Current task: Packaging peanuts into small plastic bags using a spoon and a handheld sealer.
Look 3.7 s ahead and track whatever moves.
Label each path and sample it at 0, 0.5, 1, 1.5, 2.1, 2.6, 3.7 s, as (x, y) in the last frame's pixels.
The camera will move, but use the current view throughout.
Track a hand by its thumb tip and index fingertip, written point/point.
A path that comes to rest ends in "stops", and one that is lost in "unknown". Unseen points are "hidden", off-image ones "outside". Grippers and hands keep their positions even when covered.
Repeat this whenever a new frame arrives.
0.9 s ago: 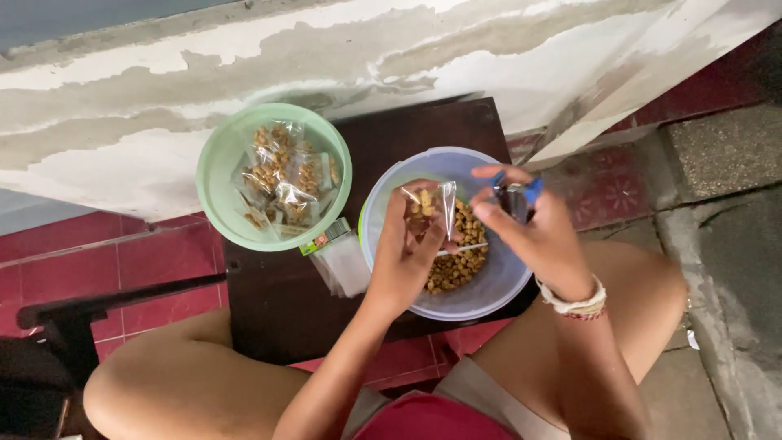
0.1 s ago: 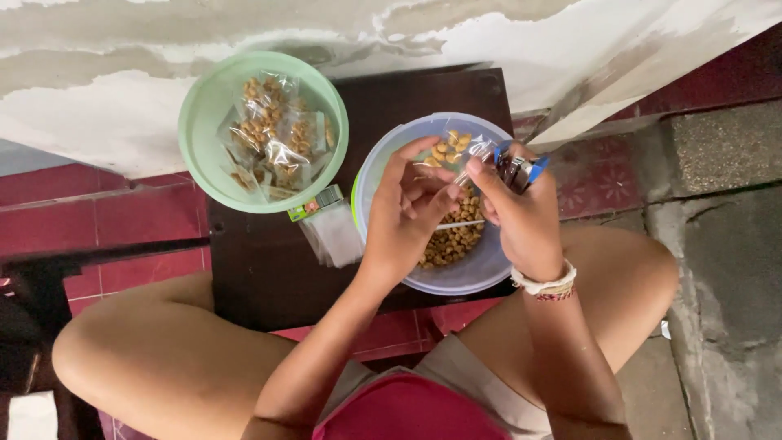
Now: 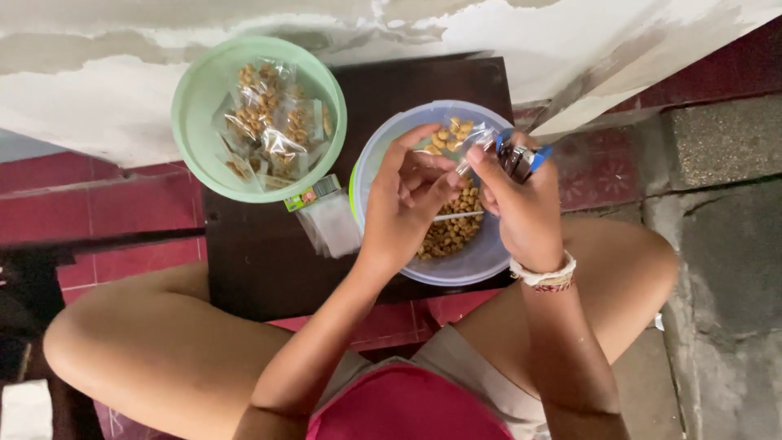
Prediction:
small clear plastic bag of peanuts: (456, 139) (455, 142) (456, 132) (461, 128) (480, 138) (486, 140) (435, 122)
blue and metal stapler: (519, 159) (518, 164) (523, 163) (488, 183) (487, 190) (493, 194) (609, 172)
left hand: (451, 176)/(433, 126) (452, 174)/(430, 123) (447, 168)/(432, 128) (450, 162)/(434, 124) (465, 170)/(454, 134) (469, 172)/(459, 136) (416, 164)/(404, 124)
right hand: (470, 151)/(486, 164) (474, 148)/(487, 163) (486, 149)/(488, 147) (508, 157)/(478, 154) (495, 157)/(463, 142) (496, 152)/(484, 175) (667, 156)/(602, 134)

